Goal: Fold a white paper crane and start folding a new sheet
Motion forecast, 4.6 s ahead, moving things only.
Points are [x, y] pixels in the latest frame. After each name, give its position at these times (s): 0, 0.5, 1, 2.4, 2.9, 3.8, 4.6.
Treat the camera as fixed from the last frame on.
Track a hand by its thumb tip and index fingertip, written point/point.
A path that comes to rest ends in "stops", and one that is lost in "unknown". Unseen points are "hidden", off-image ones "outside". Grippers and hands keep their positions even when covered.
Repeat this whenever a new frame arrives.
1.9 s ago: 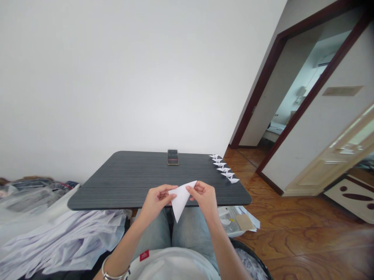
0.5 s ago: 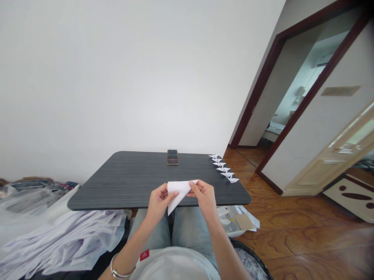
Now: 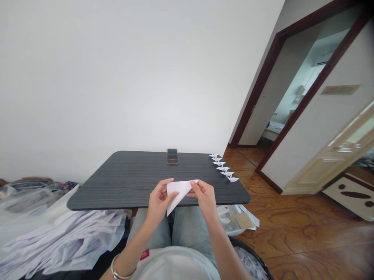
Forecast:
right hand: [191, 181]/[187, 185] [191, 181]/[189, 187] [191, 181]/[189, 187] [194, 180]/[193, 183] [200, 177]/[197, 184] [193, 182]/[194, 188] [188, 183]/[190, 188]

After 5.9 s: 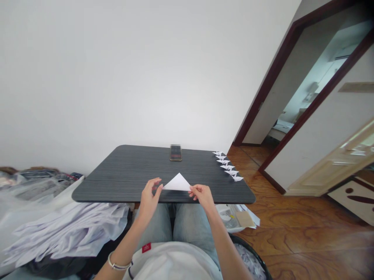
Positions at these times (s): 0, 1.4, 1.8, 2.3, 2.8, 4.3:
left hand: [163, 186]/[164, 182] [181, 211]/[184, 195] [181, 210]/[184, 195] [180, 211]/[183, 195] [175, 208]/[176, 191] [173, 210]/[179, 196]
right hand: [190, 186]/[189, 192] [191, 202]/[185, 194] [189, 206]/[184, 196] [189, 208]/[182, 194] [183, 208]/[183, 193] [176, 212]/[178, 193]

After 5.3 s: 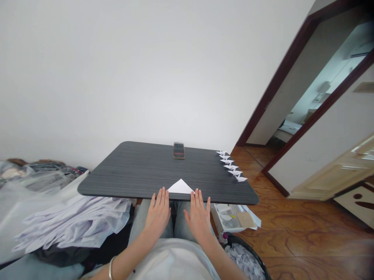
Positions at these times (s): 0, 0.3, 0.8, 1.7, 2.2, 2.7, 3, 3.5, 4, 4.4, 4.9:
right hand: [187, 209]/[192, 193] [179, 210]/[182, 192] [173, 210]/[176, 191] [186, 209]/[190, 194] [176, 209]/[178, 191] [182, 206]/[186, 190] [189, 206]/[192, 190] [182, 207]/[184, 190] [176, 208]/[176, 192] [190, 205]/[189, 193] [197, 205]/[196, 193]

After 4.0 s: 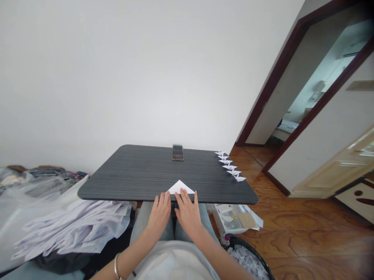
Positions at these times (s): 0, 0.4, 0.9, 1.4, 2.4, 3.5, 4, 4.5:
white square paper sheet: [179, 187] [179, 189] [180, 189] [180, 188] [180, 186] [181, 187] [181, 187] [184, 180]
left hand: [167, 206]/[170, 194] [165, 206]/[170, 194] [164, 205]/[167, 194] [170, 196]/[171, 187] [175, 193]/[175, 193] [172, 191]/[173, 192] [165, 191]/[168, 192] [162, 182]/[162, 173]
right hand: [175, 208]/[175, 192] [190, 205]/[189, 193] [196, 205]/[195, 193] [196, 205]/[195, 193] [181, 191]/[180, 193] [197, 192]/[194, 195] [199, 192]/[196, 195] [201, 189]/[198, 192]

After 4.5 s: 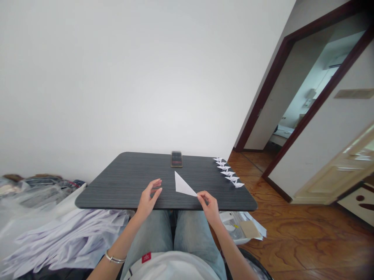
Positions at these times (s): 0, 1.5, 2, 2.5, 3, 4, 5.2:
white square paper sheet: [183, 187] [178, 196] [179, 197] [181, 196] [182, 198] [181, 191] [181, 192]
left hand: [161, 189]/[161, 180] [173, 186]/[171, 186] [173, 186]/[171, 186] [169, 185]/[173, 184] [172, 192]/[170, 190] [177, 191]/[168, 195] [169, 188]/[173, 184]
right hand: [199, 195]/[197, 198] [193, 200]/[191, 191] [192, 200]/[191, 191] [194, 195]/[193, 191] [196, 192]/[193, 189] [192, 195]/[199, 179] [189, 203]/[185, 198]

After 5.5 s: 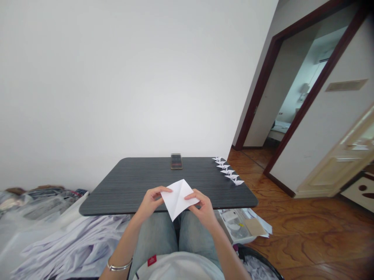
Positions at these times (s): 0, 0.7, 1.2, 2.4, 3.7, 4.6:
white square paper sheet: [178, 198] [179, 192] [181, 190] [177, 196] [177, 198] [176, 201]
left hand: [169, 197]/[171, 192] [165, 197]/[167, 196] [171, 194]/[169, 196] [176, 190]/[170, 196] [176, 191]/[174, 185] [175, 194]/[171, 191]
right hand: [188, 205]/[185, 201] [190, 199]/[190, 198] [193, 192]/[194, 198] [188, 197]/[189, 201] [189, 196]/[190, 194] [192, 193]/[192, 195]

